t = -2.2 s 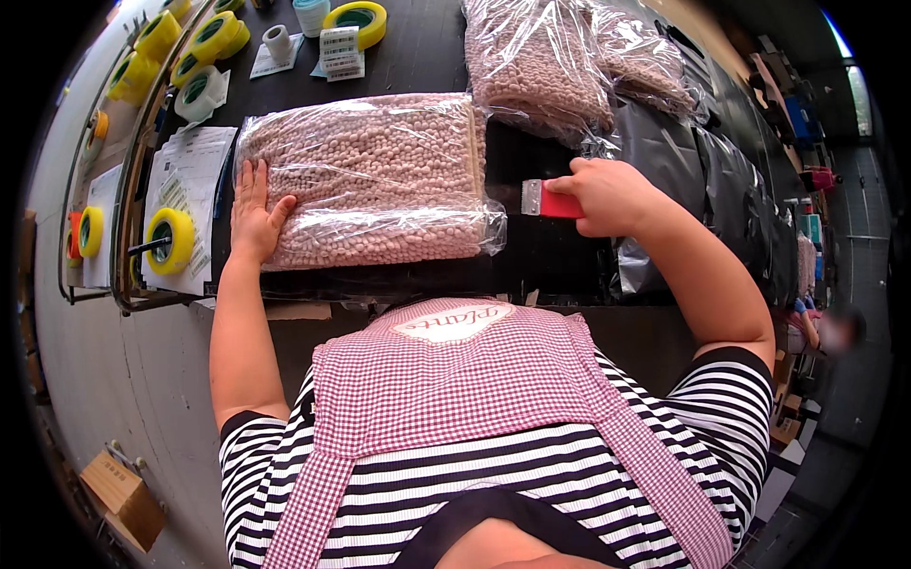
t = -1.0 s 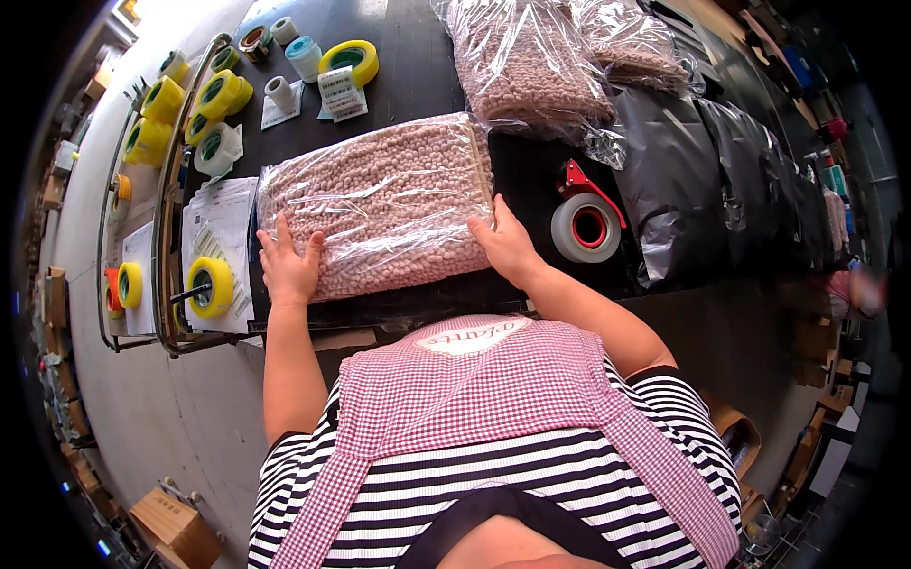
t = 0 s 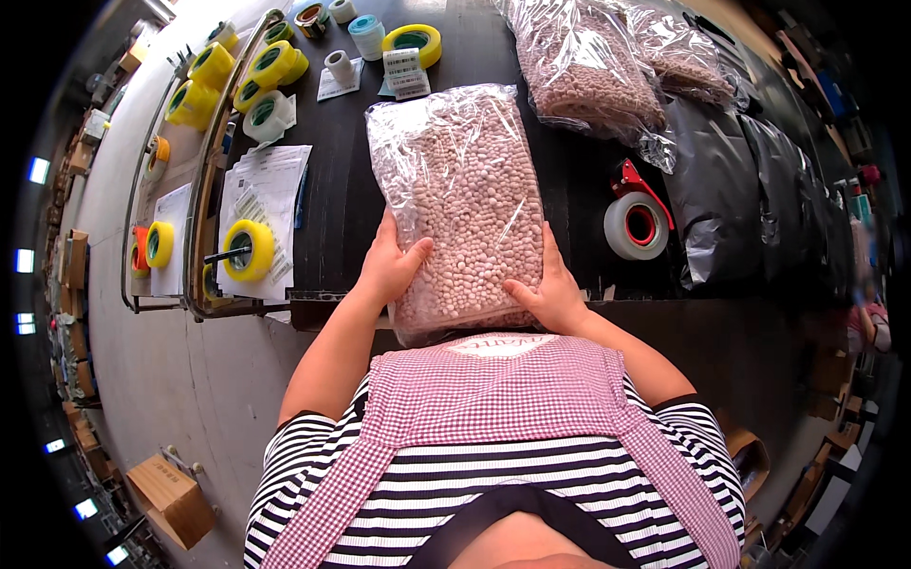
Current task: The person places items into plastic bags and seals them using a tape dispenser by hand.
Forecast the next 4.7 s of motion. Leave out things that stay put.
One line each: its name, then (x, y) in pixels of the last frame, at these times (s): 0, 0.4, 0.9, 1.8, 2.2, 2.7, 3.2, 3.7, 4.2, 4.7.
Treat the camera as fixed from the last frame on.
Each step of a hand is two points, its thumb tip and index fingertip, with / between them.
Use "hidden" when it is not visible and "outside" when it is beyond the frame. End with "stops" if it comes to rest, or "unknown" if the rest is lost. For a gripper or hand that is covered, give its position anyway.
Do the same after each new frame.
pink chenille mat in clear plastic bag: (458, 211) (475, 197) (468, 202) (468, 202) (468, 202) (468, 202) (467, 190) (461, 186) (454, 184) (454, 183)
red tape dispenser with clear tape: (638, 216) (636, 214) (601, 300) (630, 342) (624, 320) (619, 307) (627, 307) (647, 206) (618, 223) (619, 225)
left hand: (424, 235)/(389, 198) (431, 252)/(396, 202) (488, 278)/(511, 287) (372, 323)/(377, 316) (374, 290)/(371, 277) (369, 272)/(346, 252) (551, 298)/(551, 256) (545, 288)/(548, 249) (542, 260)/(553, 220) (555, 235)/(556, 213)
right hand: (509, 282)/(549, 221) (641, 221)/(666, 188) (621, 307)/(625, 261) (648, 363)/(627, 348) (624, 341)/(604, 321) (618, 332)/(598, 310) (600, 329)/(593, 304) (646, 233)/(647, 201) (633, 214)/(625, 201) (631, 221)/(639, 203)

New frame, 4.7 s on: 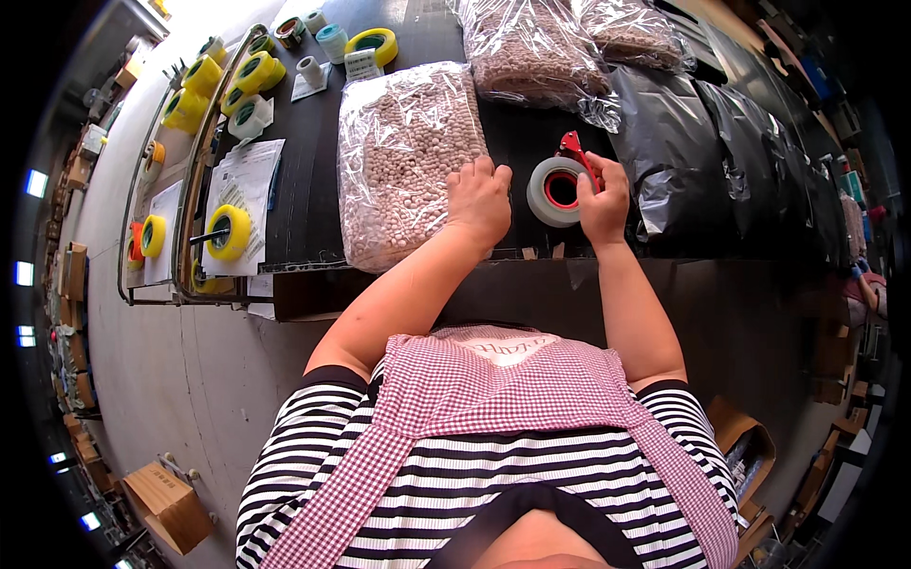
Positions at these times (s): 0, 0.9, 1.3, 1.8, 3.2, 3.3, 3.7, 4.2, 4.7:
pink chenille mat in clear plastic bag: (410, 161) (409, 192) (419, 188) stops
left hand: (500, 197)/(499, 176) (382, 194)/(379, 170) (402, 193)/(408, 141) (397, 196)/(404, 147) unknown
right hand: (579, 180)/(584, 161) (422, 174)/(427, 132) (404, 228)/(439, 157) (395, 230)/(436, 164) (395, 230)/(436, 170) unknown

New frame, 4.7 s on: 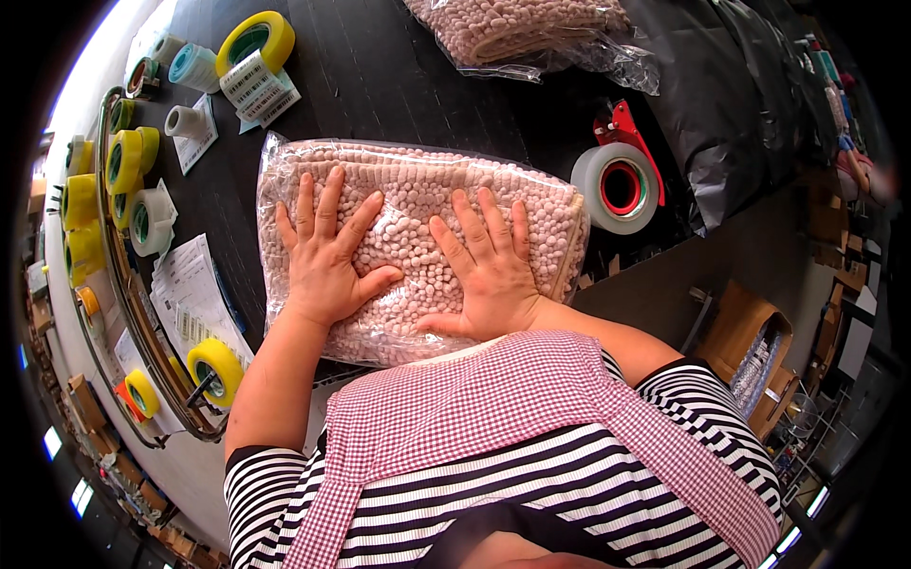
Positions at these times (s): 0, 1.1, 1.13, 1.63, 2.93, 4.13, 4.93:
pink chenille mat in clear plastic bag: (416, 246) (418, 245) (418, 243) (420, 238) (773, 90) stops
pink chenille mat in clear plastic bag: (524, 31) (524, 31) (524, 31) (524, 31) outside (356, 232) (367, 233)
right hand: (423, 326)/(438, 223) (422, 316)/(439, 221) (422, 316)/(438, 221) (459, 201)/(474, 113) (664, 48)/(650, 24) (400, 177)/(356, 117) (425, 201)/(391, 139)

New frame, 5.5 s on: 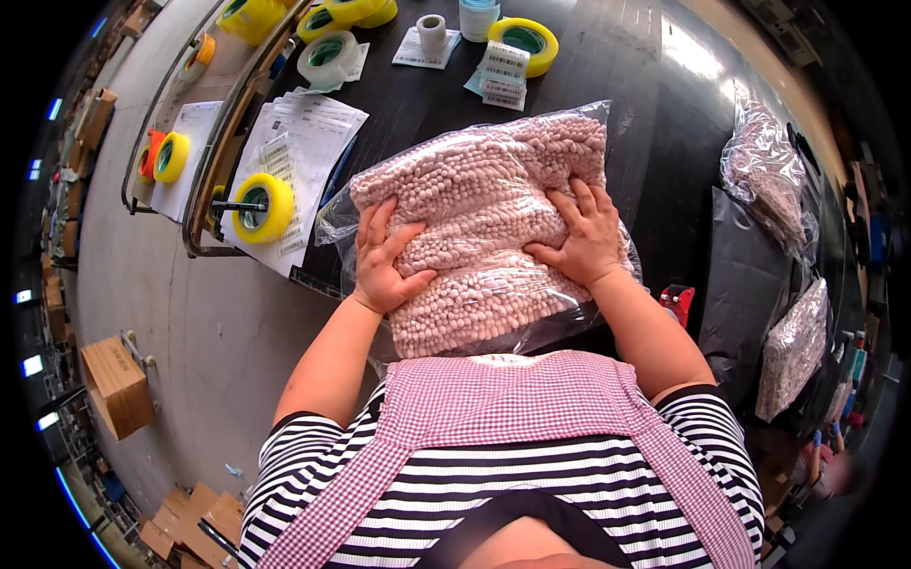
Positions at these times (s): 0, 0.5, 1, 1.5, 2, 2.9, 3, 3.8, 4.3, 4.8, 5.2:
pink chenille mat in clear plastic bag: (484, 232) (478, 243) (480, 259) (489, 236) (480, 238) (536, 255) (563, 276) (545, 247) (552, 262) (526, 254) (538, 247)
left hand: (432, 273)/(421, 230) (436, 265)/(422, 224) (404, 247)/(383, 189) (441, 270)/(427, 214) (446, 265)/(427, 214) (468, 236)/(474, 193) (533, 333)/(572, 275) (451, 230)/(436, 195) (459, 263)/(448, 226) (402, 216)/(402, 200) (406, 246)/(403, 221)
right hand: (530, 249)/(552, 195) (533, 240)/(554, 188) (501, 249)/(511, 176) (487, 276)/(487, 198) (491, 269)/(487, 195) (551, 279)/(549, 256) (581, 255)/(540, 226) (545, 307)/(593, 277) (633, 279)/(615, 271) (628, 236)/(630, 244) (706, 207)/(708, 210)

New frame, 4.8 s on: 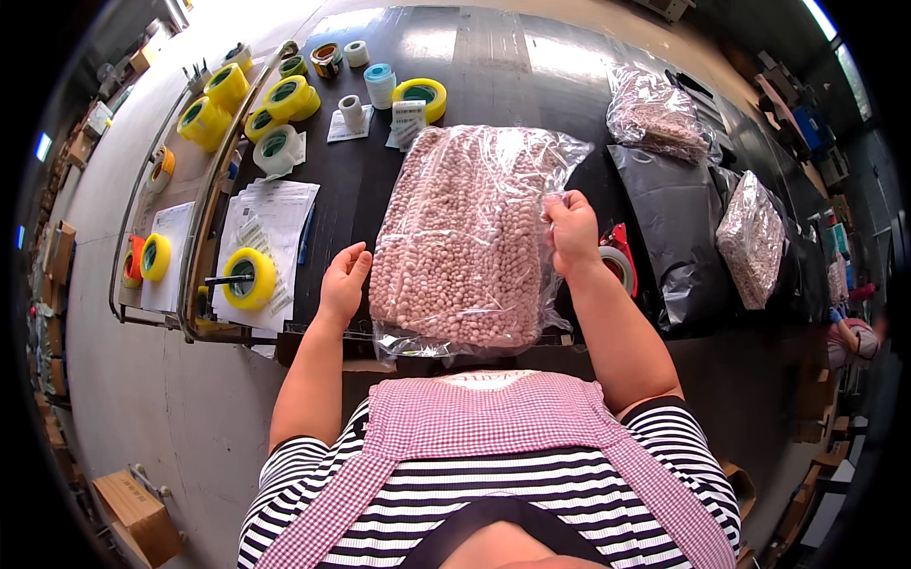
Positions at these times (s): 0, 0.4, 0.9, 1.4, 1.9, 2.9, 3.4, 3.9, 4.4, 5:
pink chenille mat in clear plastic bag: (471, 239) (477, 224) (486, 231) (466, 210) (480, 213) (484, 217) (482, 220) (483, 219) (482, 220) (489, 216)
left hand: (367, 248)/(364, 242) (377, 271)/(369, 258) (430, 326)/(426, 275) (378, 287)/(363, 260) (413, 306)/(398, 294) (390, 350)/(379, 316) (401, 329)/(402, 323) (426, 335)/(431, 329) stops
right hand: (544, 196)/(549, 201) (593, 146)/(595, 147) (573, 180)/(577, 179) (532, 216)/(536, 215) (574, 236)/(576, 235) (586, 352)/(589, 355) (575, 327)/(577, 328) (535, 336)/(532, 326) (527, 337)/(521, 334) (555, 324)/(546, 318)

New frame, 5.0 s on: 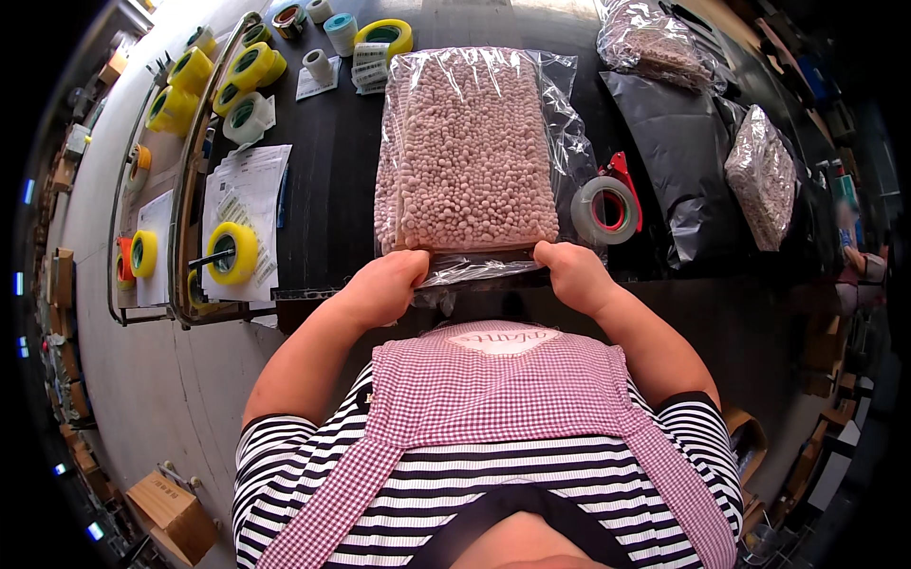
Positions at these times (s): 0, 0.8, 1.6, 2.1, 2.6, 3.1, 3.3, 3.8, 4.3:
red tape dispenser with clear tape: (608, 203) (608, 203) (608, 203) (630, 204) (638, 164) (457, 229) (425, 242) (401, 255) (393, 247)
left hand: (407, 285)/(415, 280) (369, 270)/(365, 276) (453, 263)/(443, 219) (447, 221)/(428, 172) (467, 231)/(436, 176) (401, 184)/(404, 174) (401, 197)/(442, 211) (371, 210)/(379, 207) (377, 210)/(374, 207)
right hand: (553, 266)/(542, 260) (605, 251)/(599, 262) (570, 238)/(580, 234) (601, 196)/(639, 183) (644, 173)/(650, 138) (517, 249)/(487, 191) (520, 247)/(485, 193) (517, 251)/(460, 213) (496, 247)/(447, 207)

